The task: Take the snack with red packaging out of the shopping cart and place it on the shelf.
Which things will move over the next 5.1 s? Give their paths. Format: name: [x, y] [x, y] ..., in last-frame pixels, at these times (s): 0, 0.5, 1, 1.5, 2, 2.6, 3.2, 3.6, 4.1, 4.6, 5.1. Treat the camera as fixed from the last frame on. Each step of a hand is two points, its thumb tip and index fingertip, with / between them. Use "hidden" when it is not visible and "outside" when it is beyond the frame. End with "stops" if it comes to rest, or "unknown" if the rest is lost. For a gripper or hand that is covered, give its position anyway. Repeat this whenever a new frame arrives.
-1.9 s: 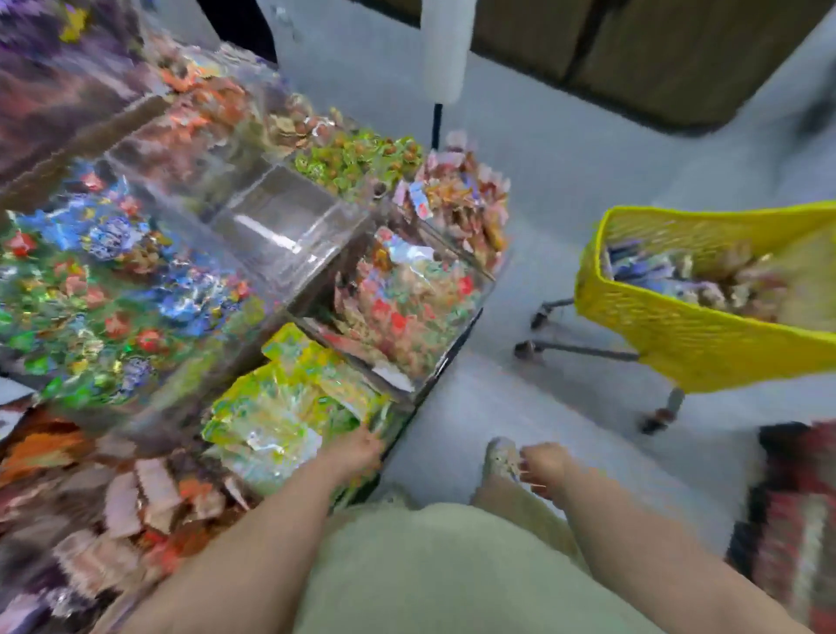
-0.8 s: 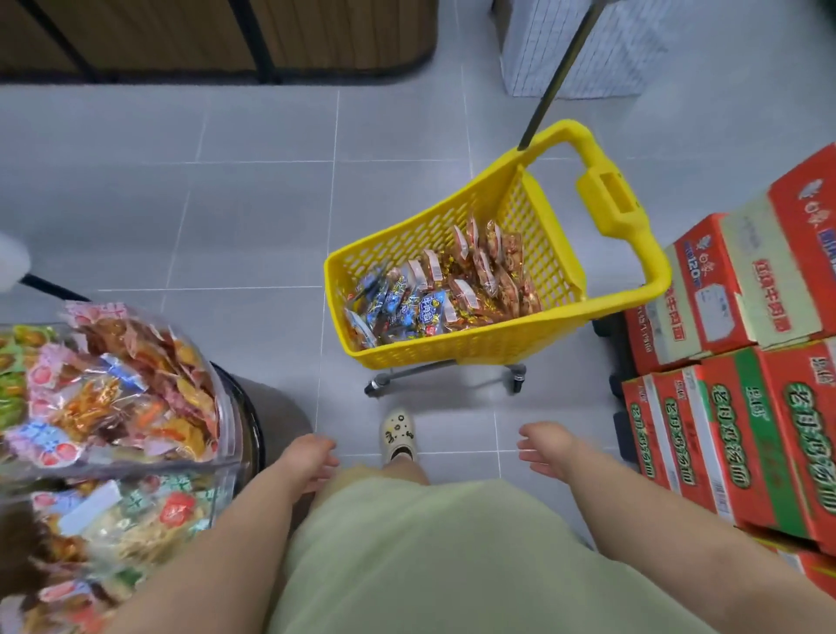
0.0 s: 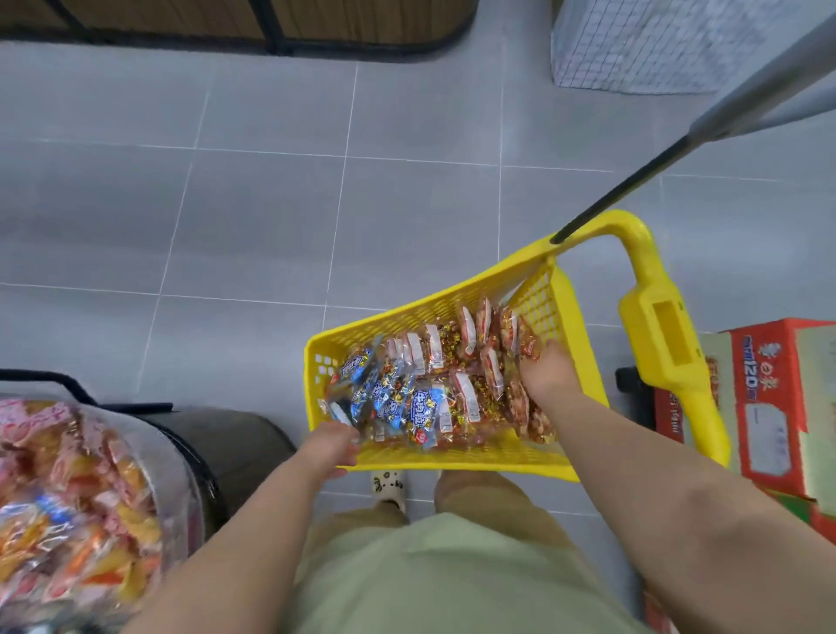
red beef snack packet: [525, 340] [513, 329] [503, 342] [402, 396] [383, 406] [393, 377] [378, 399] [358, 413] [220, 512] hidden hidden
red beef snack packet: hidden hidden hidden [501, 349] [506, 338] [423, 393] [401, 427] [387, 439] [267, 518] outside outside
red beef snack packet: [485, 322] [485, 322] [485, 322] [485, 322] [485, 322] [485, 322] [472, 325] [474, 337] [359, 389] outside outside
left hand: [353, 432]/[357, 436] [409, 419]/[412, 426] [408, 366]/[407, 373] [401, 383]/[395, 383] [385, 398]/[382, 393] [421, 368]/[411, 374] [398, 400]/[388, 405] [379, 411]/[373, 415] [250, 496]/[247, 492] outside outside
right hand: [525, 364]/[533, 352] [515, 347]/[527, 342] [523, 335]/[521, 332] [488, 360]/[501, 356] [510, 349]/[515, 342] [450, 353]/[436, 354] [462, 341]/[463, 318] [490, 354]/[487, 345] [381, 419]/[361, 398] outside outside

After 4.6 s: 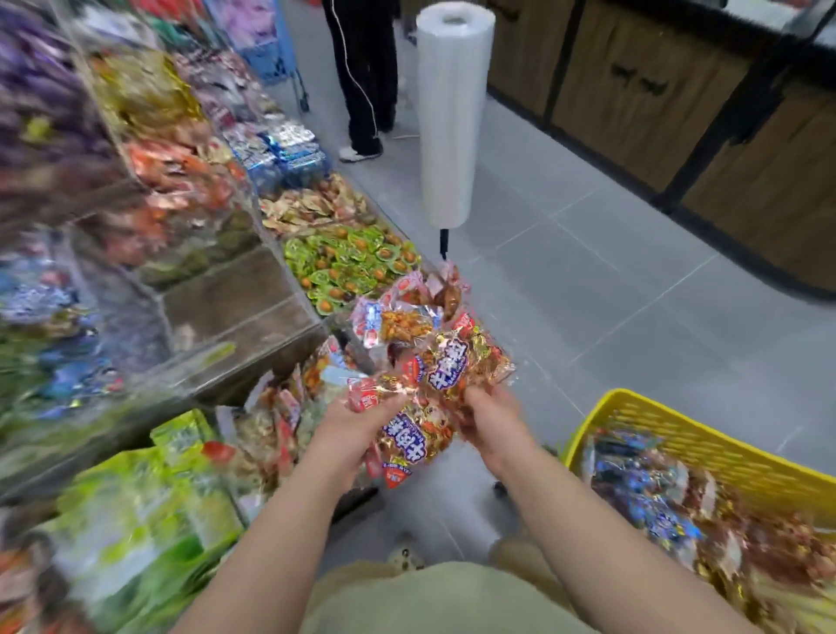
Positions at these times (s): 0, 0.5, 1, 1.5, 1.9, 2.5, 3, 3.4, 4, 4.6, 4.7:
red beef snack packet: hidden hidden hidden hidden [11, 288] [5, 273] [6, 270] [33, 288] [46, 312] [56, 301] [59, 302]
red beef snack packet: [408, 435] [310, 390] [228, 360] [92, 358] [54, 321] [43, 303] [51, 302] [84, 295] [163, 268] [178, 272] [178, 271]
red beef snack packet: [464, 362] [334, 318] [283, 304] [204, 269] [177, 272] [186, 275] [167, 265] [162, 259] stops
left hand: [402, 397]/[389, 396] [293, 356]/[278, 355] [221, 326]/[203, 327] [79, 312]/[67, 320] [36, 274]/[34, 295] [27, 266]/[17, 277] [35, 266]/[28, 274] [52, 251]/[76, 275] [44, 276]/[40, 290] [51, 276]/[53, 288] [52, 279]/[52, 289]
right hand: [454, 396]/[446, 380] [346, 321]/[358, 312] [237, 318]/[231, 282] [179, 252]/[191, 248] [169, 246]/[168, 252] [175, 258]/[201, 256] [163, 245]/[171, 252] [92, 277]/[126, 263] [170, 278]/[177, 253] [153, 297]/[209, 259] [148, 294]/[208, 259]

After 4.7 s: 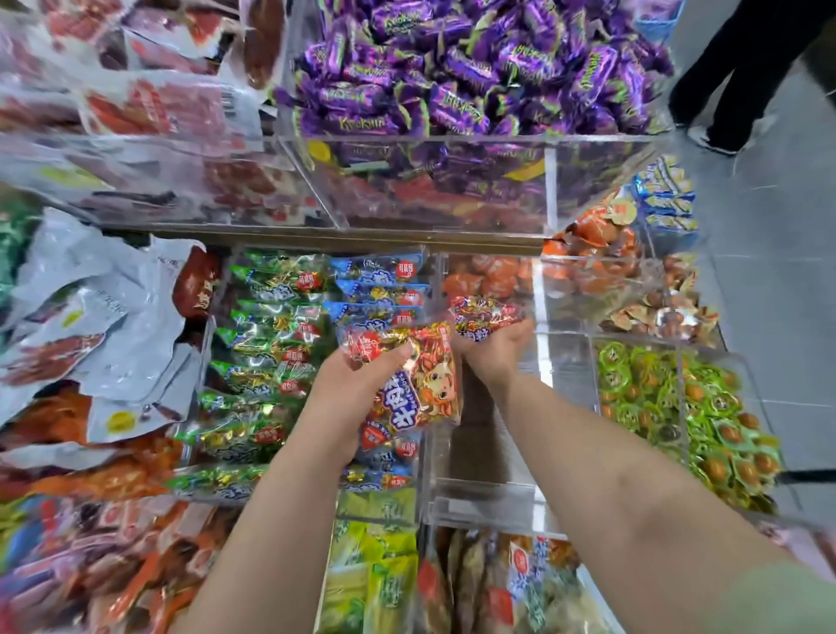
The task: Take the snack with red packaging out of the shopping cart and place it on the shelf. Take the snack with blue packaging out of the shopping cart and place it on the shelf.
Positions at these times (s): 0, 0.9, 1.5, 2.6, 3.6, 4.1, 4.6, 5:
red beef snack packet: [406, 379] [455, 435] [486, 364] [487, 358] [511, 444] hidden hidden hidden
left hand: [412, 345]/[401, 346] [458, 341]/[448, 335] [442, 371]/[397, 286] [456, 374]/[413, 304] outside outside outside outside
right hand: [443, 333]/[511, 313] [462, 411]/[456, 330] [489, 385]/[503, 354] [486, 370]/[540, 347] outside outside outside outside

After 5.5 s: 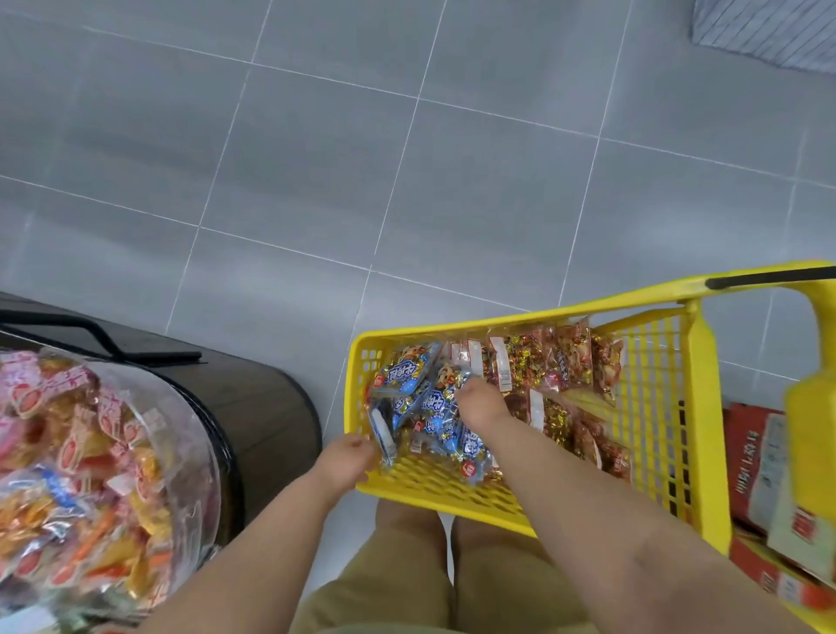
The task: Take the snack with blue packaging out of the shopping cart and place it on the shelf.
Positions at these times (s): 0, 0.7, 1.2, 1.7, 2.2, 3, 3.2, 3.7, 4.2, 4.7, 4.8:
blue beef snack packet: [451, 388] [404, 454] [351, 459] [408, 442] [376, 439] hidden hidden hidden hidden hidden hidden
blue beef snack packet: [440, 421] [465, 430] [449, 416] [458, 449] [400, 452] [321, 466] [300, 488] outside outside outside outside
blue beef snack packet: [473, 448] [473, 448] [473, 448] [468, 442] [462, 435] [457, 442] [431, 442] outside outside outside outside
left hand: [370, 446]/[373, 459] [406, 443]/[413, 442] [353, 451]/[350, 447] [411, 412]/[419, 411] [396, 452]/[387, 433] [314, 473]/[303, 458] [290, 505]/[277, 491] outside outside outside outside
right hand: [466, 394]/[463, 406] [473, 420]/[477, 422] [466, 403]/[484, 391] [480, 434]/[484, 430] [468, 419]/[487, 404] [476, 423]/[480, 413] [461, 410]/[458, 400] outside outside outside outside

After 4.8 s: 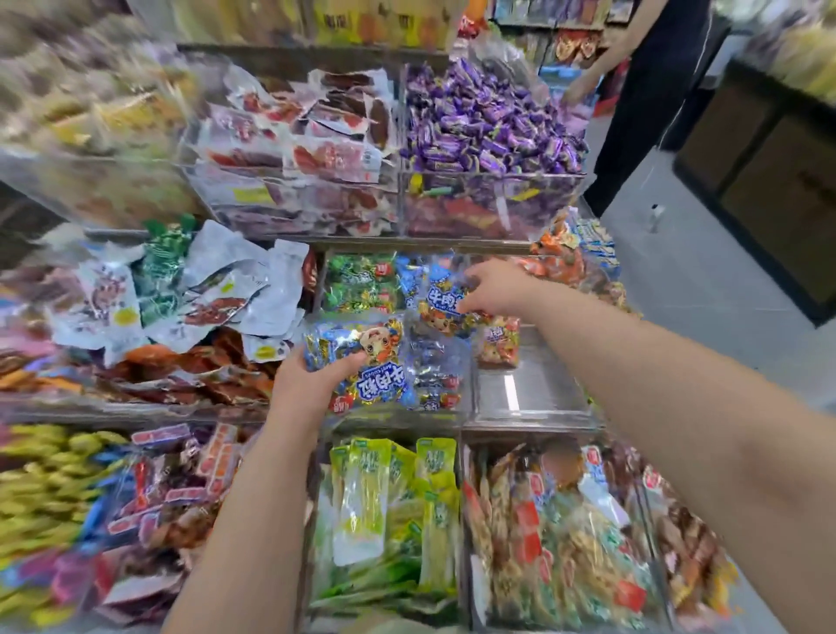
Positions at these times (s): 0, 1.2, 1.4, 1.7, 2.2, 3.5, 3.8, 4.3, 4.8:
blue beef snack packet: hidden hidden hidden hidden [348, 329] [349, 341] [372, 330] [449, 288] [420, 328]
blue beef snack packet: [364, 363] [352, 328] [355, 330] [373, 316] [464, 261] [428, 300] [427, 293] stops
blue beef snack packet: [444, 297] [429, 290] [427, 295] [431, 275] [431, 275] hidden hidden hidden hidden
left hand: [363, 347]/[301, 336] [354, 309]/[329, 312] [360, 309]/[334, 310] [375, 299]/[358, 302] [337, 303]/[325, 306] [331, 325]/[332, 321] [347, 322]/[348, 322] [406, 396]/[375, 315] [396, 385]/[367, 302]
right hand: [456, 303]/[461, 285] [435, 324]/[419, 275] [425, 340]/[418, 277] [402, 301]/[408, 298] [470, 266]/[476, 263] [423, 352]/[406, 283] [428, 295]/[420, 302] [449, 276]/[458, 267] [409, 355]/[404, 305]

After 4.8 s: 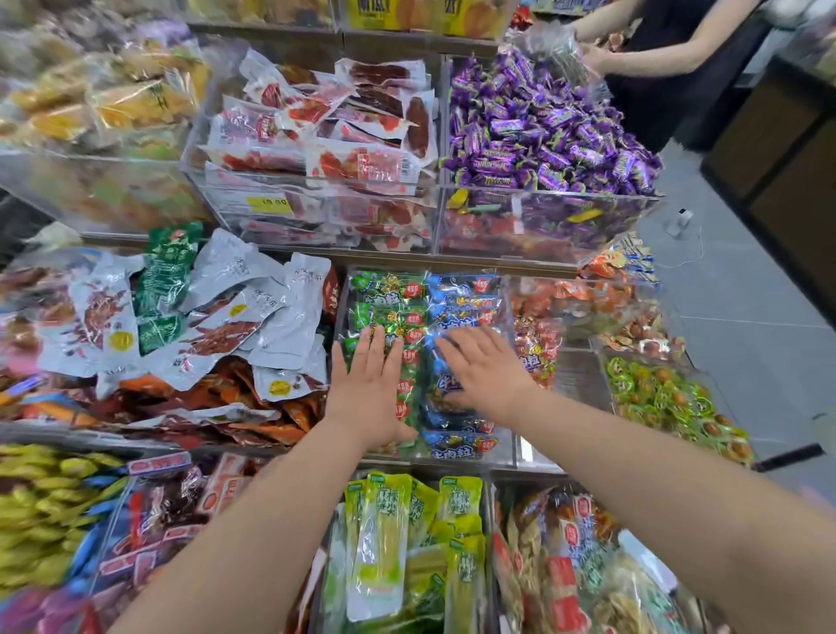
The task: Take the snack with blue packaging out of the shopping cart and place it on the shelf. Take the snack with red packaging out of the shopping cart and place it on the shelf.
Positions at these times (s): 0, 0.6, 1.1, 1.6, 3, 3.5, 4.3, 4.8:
left hand: [424, 426]/[394, 330] [425, 424]/[389, 328] [427, 433]/[393, 331] [609, 562]/[606, 567] outside outside outside outside
right hand: [440, 392]/[436, 334] [428, 387]/[443, 308] [429, 383]/[450, 322] [682, 595]/[665, 584] outside outside outside outside

